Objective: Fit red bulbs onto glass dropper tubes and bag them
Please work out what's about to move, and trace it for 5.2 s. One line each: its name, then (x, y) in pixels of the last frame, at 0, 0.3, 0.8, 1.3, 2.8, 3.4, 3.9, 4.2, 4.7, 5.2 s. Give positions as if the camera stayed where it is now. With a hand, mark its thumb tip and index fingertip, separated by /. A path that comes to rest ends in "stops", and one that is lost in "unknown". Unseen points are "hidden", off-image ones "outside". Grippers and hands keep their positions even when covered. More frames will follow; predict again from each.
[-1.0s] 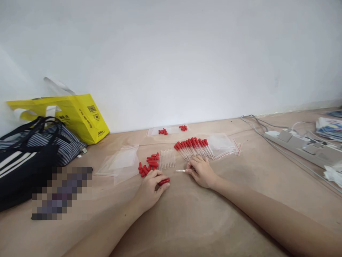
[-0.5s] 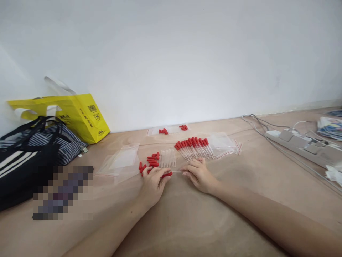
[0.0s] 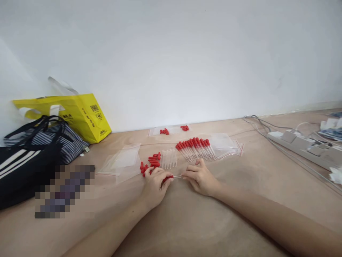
red rubber bulb: (169, 177) (168, 179) (170, 184) (169, 184) (178, 147) (175, 146) stops
clear glass dropper tube: (181, 176) (180, 177) (181, 181) (181, 182) (184, 156) hidden hidden hidden (181, 156) (181, 156)
clear glass dropper tube: hidden hidden hidden hidden hidden hidden (163, 168) (163, 169) (170, 172) (172, 176)
left hand: (172, 178)/(173, 179) (172, 179)/(174, 181) (175, 183)/(174, 186) (176, 182)/(174, 185) (162, 175)/(155, 164) (153, 168)/(154, 169) (156, 170)/(157, 169) (157, 168)/(157, 169) (160, 153)/(155, 158) (164, 151)/(159, 162)
right hand: (185, 176)/(182, 179) (184, 177)/(182, 180) (183, 179)/(182, 183) (181, 179)/(180, 184) (186, 158)/(184, 156) (174, 159)/(176, 160) (163, 172)/(167, 174) (166, 172)/(169, 175) (178, 179)/(181, 183) (175, 181)/(179, 179)

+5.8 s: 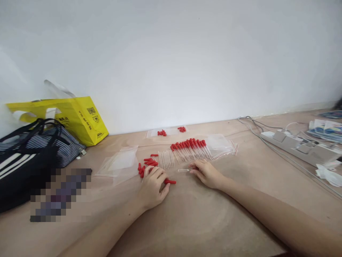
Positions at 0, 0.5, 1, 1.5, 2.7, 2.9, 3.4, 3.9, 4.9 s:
clear glass dropper tube: (184, 171) (182, 174) (180, 173) (179, 178) (181, 179) (181, 181) (179, 176) hidden hidden
red rubber bulb: (170, 181) (168, 177) (168, 174) (168, 179) (170, 179) (170, 182) (167, 175) (172, 147) (172, 147)
left hand: (168, 183)/(168, 183) (170, 178)/(172, 179) (170, 177)/(172, 178) (170, 179)/(172, 181) (173, 180)/(173, 181) (174, 182)/(174, 184) (169, 179)/(169, 175) (153, 170)/(152, 165) (154, 166)/(154, 167)
right hand: (192, 170)/(189, 170) (188, 176)/(183, 176) (185, 177)/(181, 178) (187, 177)/(182, 179) (183, 177)/(180, 180) (183, 179)/(178, 181) (184, 178)/(179, 177) (176, 154)/(176, 154) (174, 157)/(177, 161)

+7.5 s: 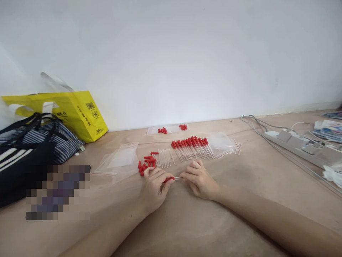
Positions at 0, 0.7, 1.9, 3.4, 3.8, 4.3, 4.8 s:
red rubber bulb: (169, 179) (168, 179) (171, 148) stops
clear glass dropper tube: (180, 178) (181, 176) hidden (177, 157) stops
red rubber bulb: hidden hidden hidden (161, 166) (165, 186) (164, 180) (170, 177)
left hand: (172, 179)/(174, 181) (174, 180)/(173, 181) (148, 162)/(150, 160) (158, 166)/(163, 167) (165, 177)/(169, 174) (171, 181)/(171, 177) (171, 179)/(171, 178)
right hand: (186, 179)/(181, 180) (183, 177)/(179, 178) (175, 155)/(175, 156) (194, 174)/(197, 175) (190, 177)/(192, 173) (192, 168)/(194, 170) (189, 173)/(189, 176)

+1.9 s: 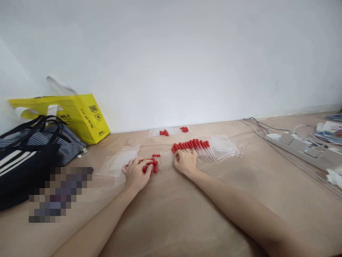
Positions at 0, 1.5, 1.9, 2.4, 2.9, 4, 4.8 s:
red rubber bulb: hidden (163, 168) (167, 189) (167, 182) (173, 179) (172, 175) (174, 182)
clear glass dropper tube: hidden (187, 174) (187, 176) (190, 170) (187, 174) (184, 176) (184, 183)
left hand: (150, 164)/(152, 162) (160, 169)/(165, 170) (167, 179)/(171, 176) (173, 184)/(173, 179) (174, 181)/(174, 180) (172, 177)/(174, 176) (176, 181)/(179, 184)
right hand: (177, 157)/(177, 158) (196, 176)/(200, 178) (192, 180)/(195, 175) (194, 171)/(196, 172) (192, 175)/(192, 178) (189, 179)/(189, 183) (187, 182)/(186, 185)

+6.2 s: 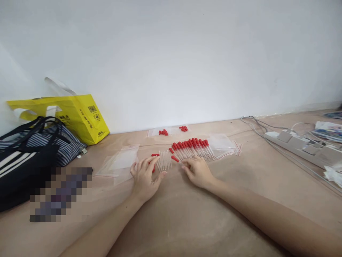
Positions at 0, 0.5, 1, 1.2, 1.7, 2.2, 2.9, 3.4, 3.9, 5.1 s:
red rubber bulb: (175, 158) (172, 149) stops
red rubber bulb: hidden hidden hidden hidden (155, 165) (174, 182) (173, 176) (172, 176) (173, 181) (166, 168)
clear glass dropper tube: hidden hidden hidden hidden hidden (187, 174) (184, 174) (183, 176) (183, 181) (179, 175)
left hand: (163, 171)/(160, 158) (149, 164)/(148, 160) (153, 170)/(149, 168) (153, 170)/(150, 169) (153, 168)/(154, 167) (171, 186)/(174, 177) (172, 177)/(175, 177) (172, 177)/(176, 176) (175, 180)/(178, 184) (166, 170)/(167, 166)
right hand: (183, 167)/(181, 165) (174, 155)/(175, 154) (171, 155)/(172, 157) (169, 157)/(172, 159) (175, 159)/(176, 159) (196, 177)/(196, 176) (190, 173)/(191, 175) (188, 177)/(187, 180) (187, 180)/(186, 183) (187, 181)/(180, 175)

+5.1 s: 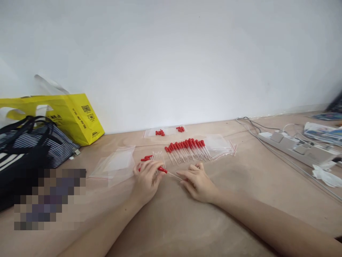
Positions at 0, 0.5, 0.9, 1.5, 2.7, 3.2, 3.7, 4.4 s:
red rubber bulb: (162, 169) (167, 150) stops
clear glass dropper tube: (175, 176) (172, 157) hidden hidden (171, 158) stops
clear glass dropper tube: hidden hidden hidden hidden (180, 174) (177, 175) (177, 177) (177, 182)
left hand: (163, 172)/(164, 167) (146, 173)/(145, 166) (147, 173)/(142, 170) (147, 167)/(146, 168) (168, 180)/(170, 181) (165, 177)/(171, 174) (166, 176)/(168, 175) (168, 181)/(171, 182)
right hand: (184, 182)/(177, 176) (173, 158)/(172, 156) (167, 159)/(170, 161) (164, 158)/(167, 159) (186, 173)/(188, 175) (183, 178)/(180, 179) (182, 180)/(180, 181) (183, 183)/(180, 184)

